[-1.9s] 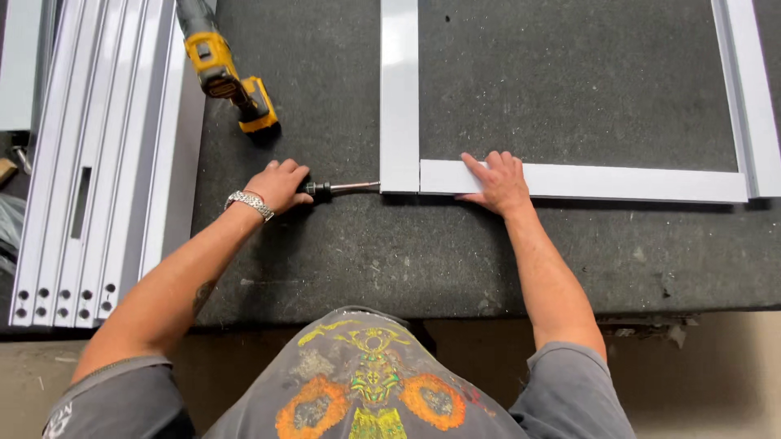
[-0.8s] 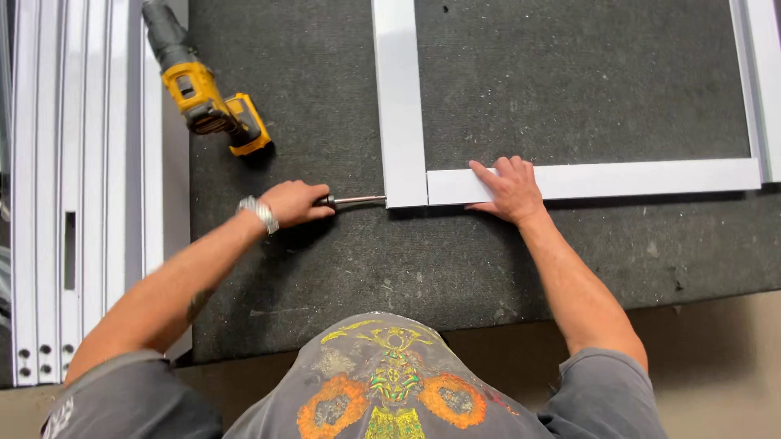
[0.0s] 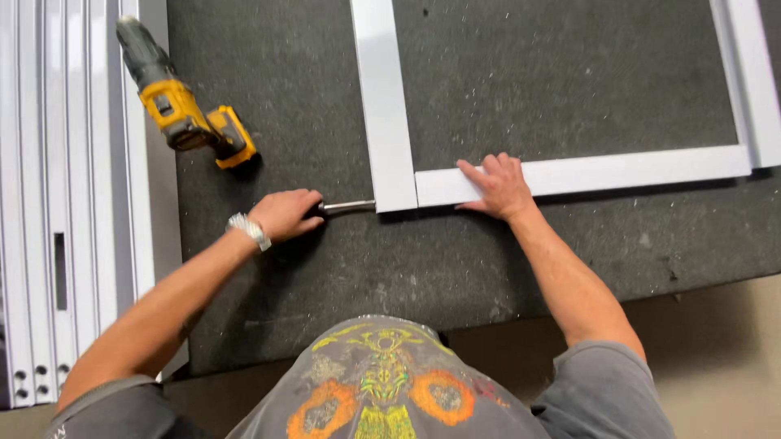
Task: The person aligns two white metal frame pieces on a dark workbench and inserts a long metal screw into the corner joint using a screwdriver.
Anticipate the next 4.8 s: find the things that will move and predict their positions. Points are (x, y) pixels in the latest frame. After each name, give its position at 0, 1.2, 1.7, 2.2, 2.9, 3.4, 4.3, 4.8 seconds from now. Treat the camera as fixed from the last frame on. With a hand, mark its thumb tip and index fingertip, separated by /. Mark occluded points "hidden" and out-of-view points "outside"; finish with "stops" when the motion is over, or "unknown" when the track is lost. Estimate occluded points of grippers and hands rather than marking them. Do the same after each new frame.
black-handled screwdriver: (322, 209) (322, 222) (325, 217) (327, 218) (325, 224) (326, 226) (327, 218) (327, 225)

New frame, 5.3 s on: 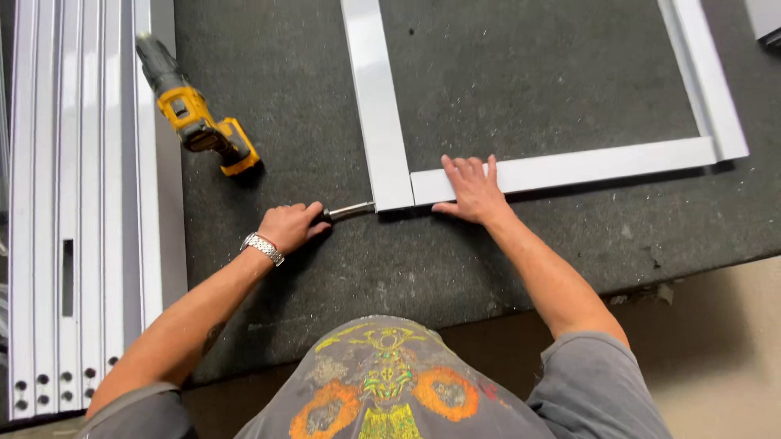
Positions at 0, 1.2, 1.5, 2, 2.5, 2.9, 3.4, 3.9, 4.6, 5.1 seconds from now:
short white metal frame rail: (565, 169) (565, 169) (565, 169) (565, 169) (565, 169) (572, 171) (570, 177) (577, 185) (572, 188) (572, 188)
left hand: (325, 222)/(311, 211) (409, 147)/(372, 122) (407, 144)/(379, 112) (417, 151)/(386, 115) (410, 156)/(380, 121) (418, 155)/(385, 115) (411, 153)/(376, 114) (420, 162)/(385, 120) (417, 168)/(383, 128) (420, 175)/(385, 128)
right hand: (433, 206)/(444, 154) (409, 226)/(414, 171) (411, 222)/(418, 167) (429, 209)/(426, 171) (415, 220)/(417, 176) (548, 204)/(550, 151) (555, 209)/(553, 158) (482, 228)/(472, 192) (441, 227)/(425, 199) (443, 223)/(420, 209)

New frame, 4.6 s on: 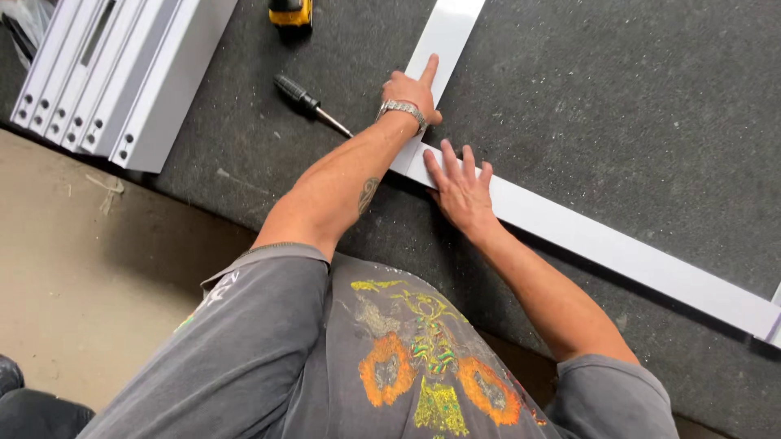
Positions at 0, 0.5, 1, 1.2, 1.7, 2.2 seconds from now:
short white metal frame rail: (583, 237) (583, 237) (583, 237) (583, 237) (561, 223) (578, 243)
left hand: (442, 120)/(433, 58) (440, 128)/(434, 59) (420, 146)/(425, 90) (394, 180)/(406, 130) (406, 179)/(401, 132) (377, 181)/(358, 136)
right hand: (430, 191)/(428, 153) (431, 187)/(416, 159) (422, 193)/(418, 159) (426, 180)/(425, 153) (414, 177)/(444, 153) (429, 185)/(449, 148)

